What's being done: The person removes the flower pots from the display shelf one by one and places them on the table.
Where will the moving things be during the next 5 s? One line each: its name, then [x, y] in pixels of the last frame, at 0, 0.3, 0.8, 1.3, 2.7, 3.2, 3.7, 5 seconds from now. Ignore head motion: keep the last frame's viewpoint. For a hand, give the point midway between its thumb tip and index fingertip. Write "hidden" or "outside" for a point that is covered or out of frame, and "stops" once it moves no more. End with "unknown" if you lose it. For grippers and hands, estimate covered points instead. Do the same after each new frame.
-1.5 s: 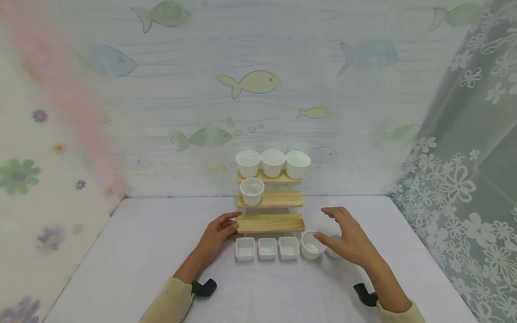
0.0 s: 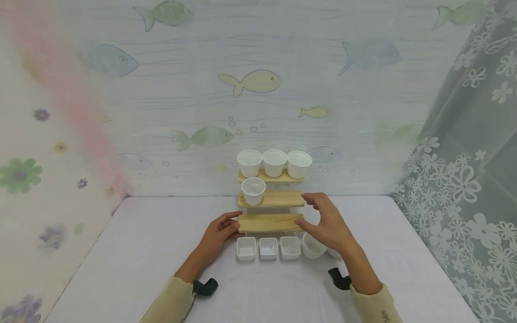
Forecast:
round white flower pot: [254, 190] [254, 190] [254, 190] [254, 190] [254, 190] [254, 190] [252, 173] [250, 174]
left hand: [239, 219] [239, 219] [238, 218] [239, 218] [237, 205] [237, 198] stops
right hand: [296, 208] [293, 206] [286, 202] [281, 200] [261, 181] [253, 172] [251, 172] [249, 173]

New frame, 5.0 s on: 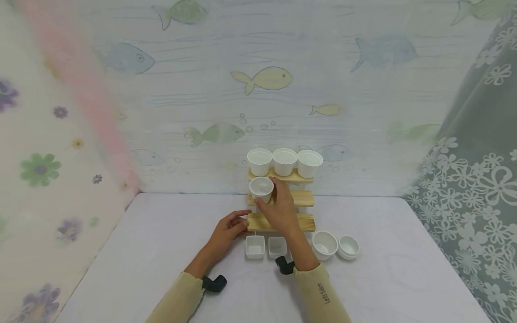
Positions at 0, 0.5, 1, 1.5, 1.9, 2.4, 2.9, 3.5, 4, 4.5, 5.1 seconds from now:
round white flower pot: [261, 189] [263, 190] [263, 192] [265, 197] [267, 201] [274, 202] [285, 206] [296, 212] [308, 214] [321, 217] [334, 221]
right hand: [260, 189] [262, 190] [261, 192] [261, 198] [264, 201] [270, 202] [281, 207] [293, 213] [305, 213] [318, 216] [330, 221]

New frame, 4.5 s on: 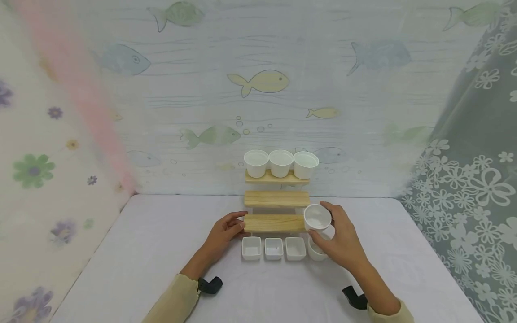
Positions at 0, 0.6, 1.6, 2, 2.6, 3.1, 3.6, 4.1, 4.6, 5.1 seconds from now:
round white flower pot: [317, 218] [330, 222] [350, 226] [360, 226] [374, 231] [376, 238] [374, 244] stops
right hand: [314, 217] [325, 221] [346, 224] [354, 224] [368, 230] [370, 237] [368, 243] [364, 245] stops

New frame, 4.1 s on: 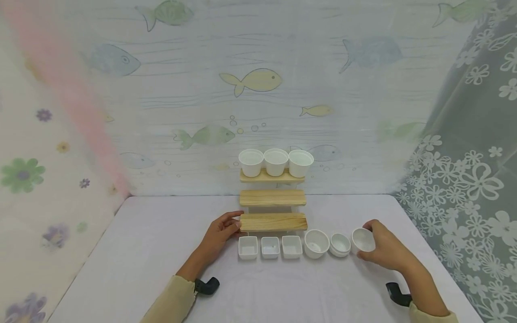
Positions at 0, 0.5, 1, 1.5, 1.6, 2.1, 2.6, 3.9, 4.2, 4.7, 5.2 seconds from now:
right hand: [357, 241] [358, 241] [357, 239] [351, 231] [351, 229] [351, 219] [341, 207] [326, 185] [320, 179] [316, 168] [306, 164]

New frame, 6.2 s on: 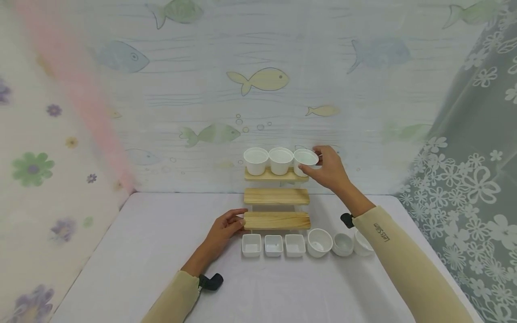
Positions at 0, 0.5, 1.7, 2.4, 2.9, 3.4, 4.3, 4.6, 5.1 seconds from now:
round white flower pot: [305, 162] [308, 163] [301, 187] [282, 206] [267, 226] [258, 239] [248, 260] stops
right hand: [305, 158] [308, 159] [300, 185] [279, 206] [263, 228] [255, 241] [244, 259] stops

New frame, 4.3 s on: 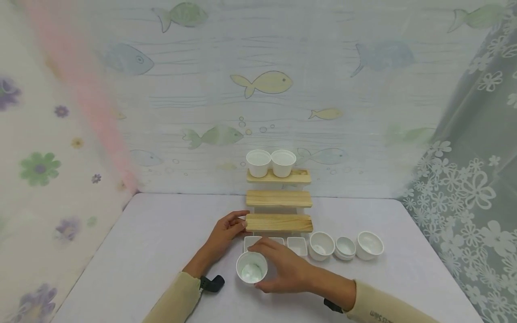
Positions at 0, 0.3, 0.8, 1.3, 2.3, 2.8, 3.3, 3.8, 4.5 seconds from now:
right hand: [249, 268] [249, 269] [249, 271] [250, 262] [274, 203] [279, 179] [279, 160] [278, 155] [278, 155]

